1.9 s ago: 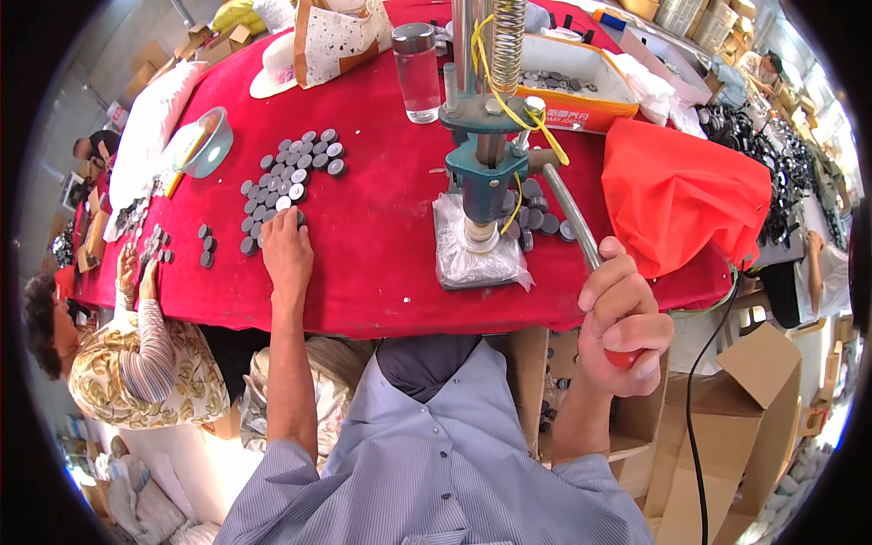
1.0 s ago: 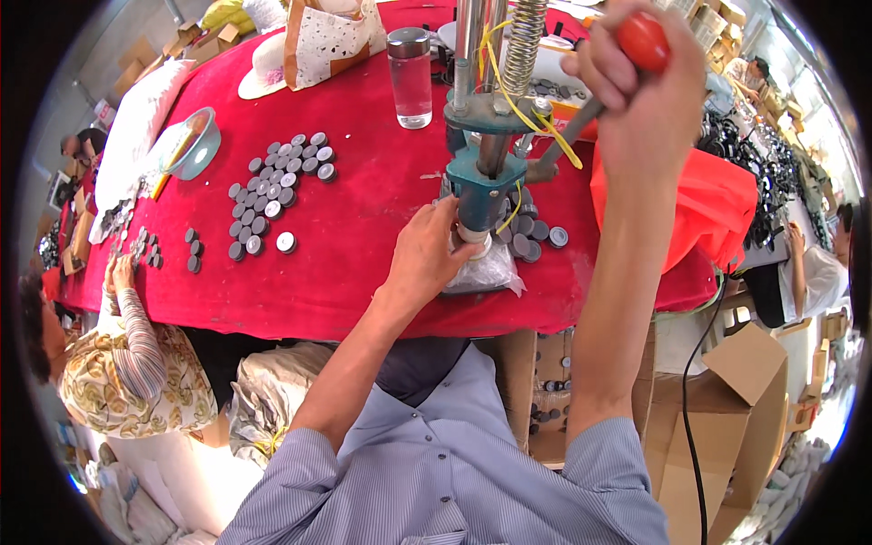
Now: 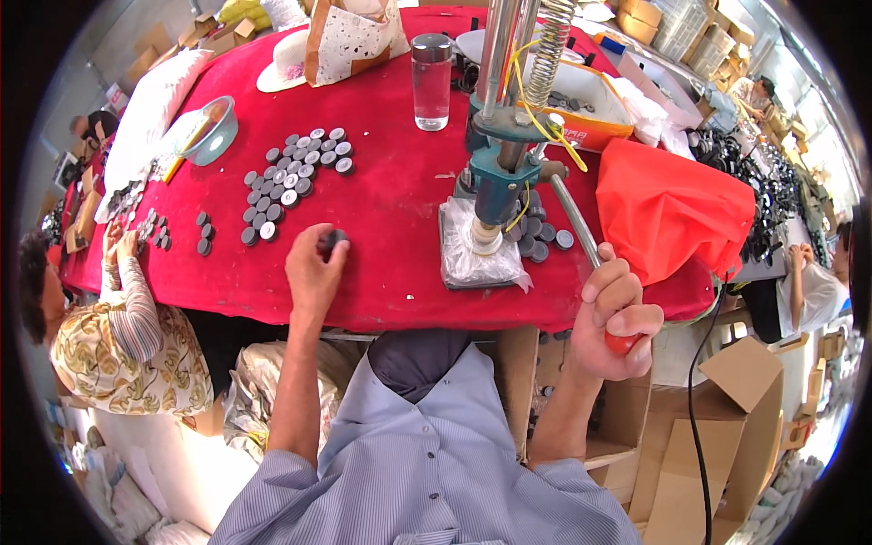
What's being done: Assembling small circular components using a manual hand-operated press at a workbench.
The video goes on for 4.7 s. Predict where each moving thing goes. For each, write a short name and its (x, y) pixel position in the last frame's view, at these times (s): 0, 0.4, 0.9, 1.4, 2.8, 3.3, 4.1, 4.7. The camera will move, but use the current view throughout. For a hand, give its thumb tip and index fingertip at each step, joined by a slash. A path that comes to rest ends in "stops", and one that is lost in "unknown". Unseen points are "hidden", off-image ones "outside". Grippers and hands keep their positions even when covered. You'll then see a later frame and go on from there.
metal press lever with red knob: (586, 243) (607, 160) (610, 172) (599, 222) (592, 218) (586, 100) (611, 171) (589, 237)
small grey round button: (331, 241) (459, 234) hidden hidden hidden hidden hidden hidden
small grey round button: (267, 230) (267, 230) (267, 230) (267, 230) (268, 229) (310, 222) hidden hidden
left hand: (341, 244)/(328, 225) (464, 244)/(451, 204) (432, 237)/(421, 196) (389, 244)/(377, 206) (285, 246)/(271, 228) (318, 230)/(306, 223) (486, 243)/(473, 203) (392, 201)/(386, 177)
right hand: (651, 351)/(611, 323) (715, 129)/(667, 113) (732, 181)/(678, 174) (690, 321)/(640, 298) (692, 318)/(645, 302) outside/(606, 18) (737, 170)/(677, 156) (659, 345)/(614, 329)

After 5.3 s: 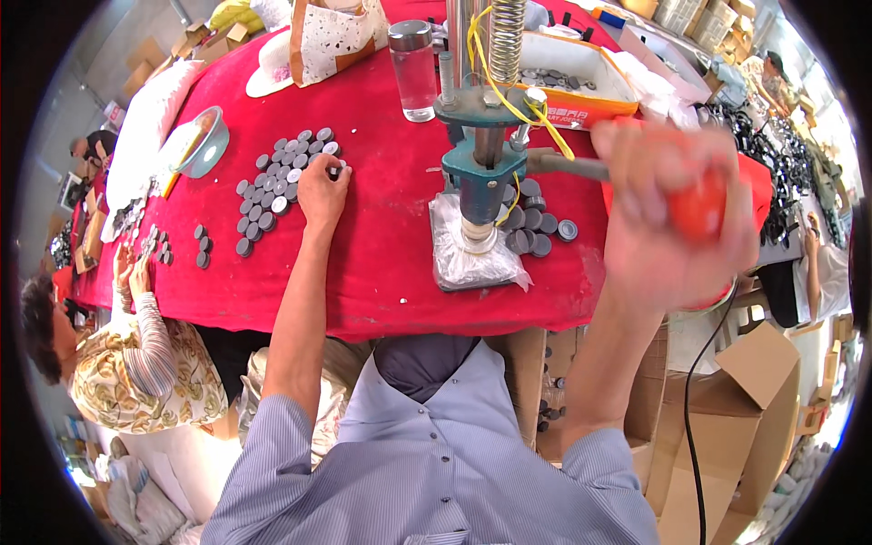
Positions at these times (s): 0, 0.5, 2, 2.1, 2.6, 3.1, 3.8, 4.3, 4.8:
metal press lever with red knob: (597, 170) (573, 85) (597, 161) (592, 128) (604, 167) (581, 242) (596, 167) (578, 90) (578, 226)
small grey round button: (318, 160) (318, 160) (392, 207) (426, 231) hidden hidden hidden hidden hidden
small grey round button: (331, 149) (331, 149) (331, 149) (331, 149) (331, 149) (332, 159) (333, 170) hidden hidden
left hand: (347, 173)/(334, 166) (476, 243)/(457, 201) (400, 216)/(379, 187) (436, 241)/(416, 202) (479, 245)/(459, 193) (341, 155)/(335, 131) (331, 177)/(333, 159) (469, 244)/(457, 201) (436, 219)/(426, 188)
right hand: (743, 183)/(670, 163) outside (750, 158)/(678, 142) (715, 50)/(639, 45) (748, 164)/(669, 155) (650, 372)/(599, 351) (758, 204)/(674, 175) outside (673, 360)/(606, 331)

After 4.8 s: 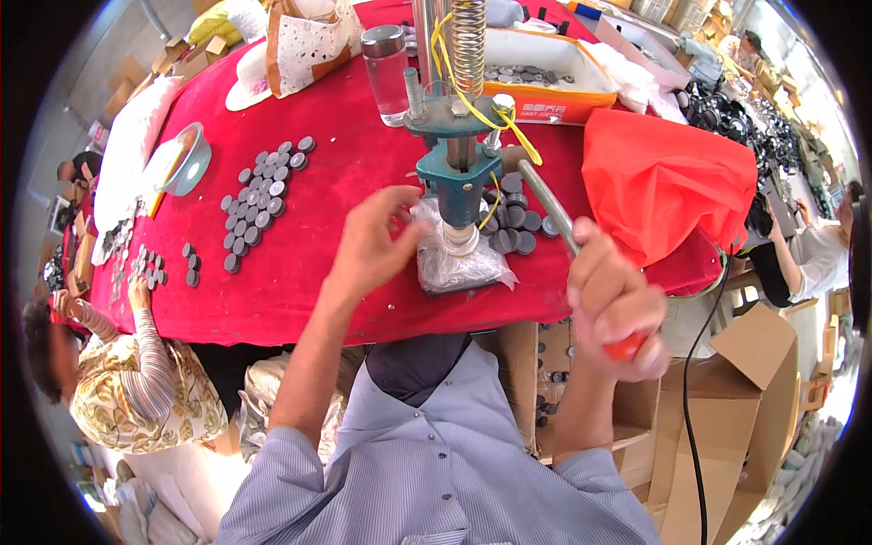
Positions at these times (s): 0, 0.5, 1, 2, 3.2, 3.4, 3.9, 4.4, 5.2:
metal press lever with red knob: (561, 225) (566, 232) (568, 234) (572, 140) (569, 103) (569, 104) (565, 235) (565, 233) (573, 154)
small grey round button: (232, 263) (232, 263) (232, 263) (232, 263) (436, 244) hidden hidden hidden hidden
left hand: (419, 224)/(408, 193) (317, 162)/(314, 144) (310, 178)/(308, 163) (463, 244)/(449, 204) (447, 251)/(429, 212) (466, 242)/(447, 199) (293, 229)/(279, 213) (252, 250)/(239, 233) (463, 246)/(433, 191)
right hand: (667, 357)/(596, 331) (650, 366)/(600, 349) (654, 360)/(603, 340) (696, 69)/(616, 78) outside/(597, 3) outside/(611, 9) (649, 365)/(590, 342) (657, 362)/(599, 334) (735, 122)/(641, 104)

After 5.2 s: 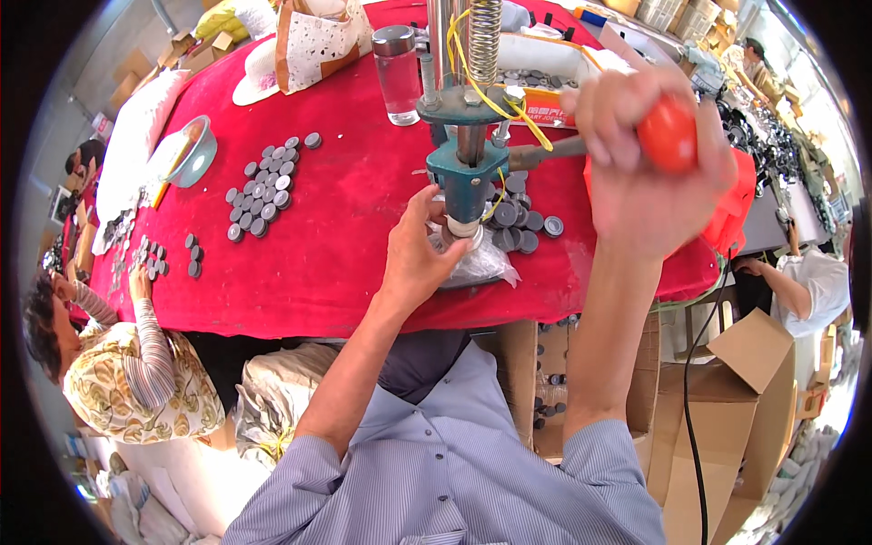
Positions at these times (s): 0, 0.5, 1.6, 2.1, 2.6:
metal press lever with red knob: (572, 146) (567, 230) (545, 79) (571, 143) (564, 232)
small grey round button: (259, 228) hidden (444, 220) hidden hidden
left hand: (465, 241)/(436, 187) (272, 229)/(259, 211) (457, 237)/(423, 185) (480, 242)/(437, 187) (446, 259)/(408, 210)
right hand: (723, 117)/(635, 101) (643, 352)/(590, 326) outside (717, 110)/(632, 105) (642, 352)/(589, 331)

